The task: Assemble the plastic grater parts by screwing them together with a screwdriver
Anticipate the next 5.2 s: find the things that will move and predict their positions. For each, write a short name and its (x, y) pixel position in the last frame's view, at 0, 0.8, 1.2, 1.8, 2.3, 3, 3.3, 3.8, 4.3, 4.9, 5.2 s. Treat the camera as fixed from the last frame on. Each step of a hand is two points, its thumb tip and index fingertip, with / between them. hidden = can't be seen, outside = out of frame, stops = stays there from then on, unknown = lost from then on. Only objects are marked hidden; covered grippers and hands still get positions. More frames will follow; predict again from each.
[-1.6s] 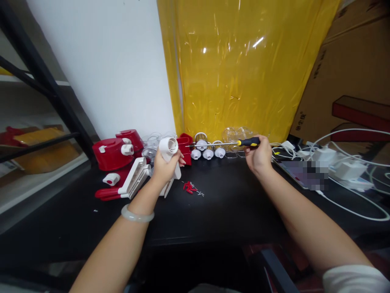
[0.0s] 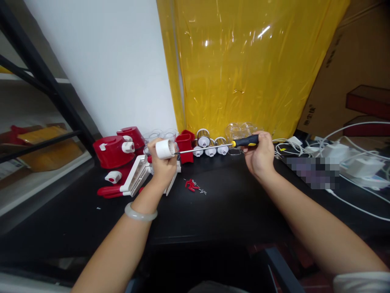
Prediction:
white plastic grater crank handle: (165, 149) (182, 149) stops
left hand: (179, 148)/(164, 143) (188, 155)/(181, 147) (191, 154)/(183, 149) (191, 152)/(183, 150) (192, 152)/(183, 151) (188, 149)/(182, 151) stops
right hand: (262, 130)/(257, 136) (253, 133)/(251, 139) (252, 133)/(252, 139) (253, 130)/(252, 138) (253, 135)/(247, 139) (248, 137)/(246, 139) (248, 135)/(247, 141) (249, 138)/(241, 139) (247, 138)/(243, 140) stops

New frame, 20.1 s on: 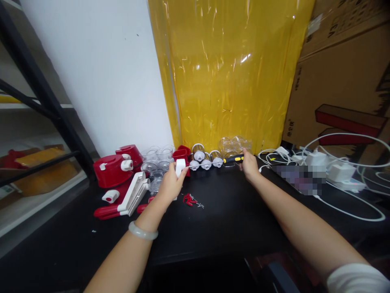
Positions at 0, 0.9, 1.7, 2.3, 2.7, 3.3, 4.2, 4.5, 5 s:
right hand: (243, 149)/(240, 157) (240, 148)/(238, 154) (239, 155)/(235, 153) (238, 150)/(236, 154) (237, 150)/(238, 162) (236, 155)/(234, 154) (236, 149)/(237, 159) (237, 149)/(240, 162) (238, 153)/(235, 160)

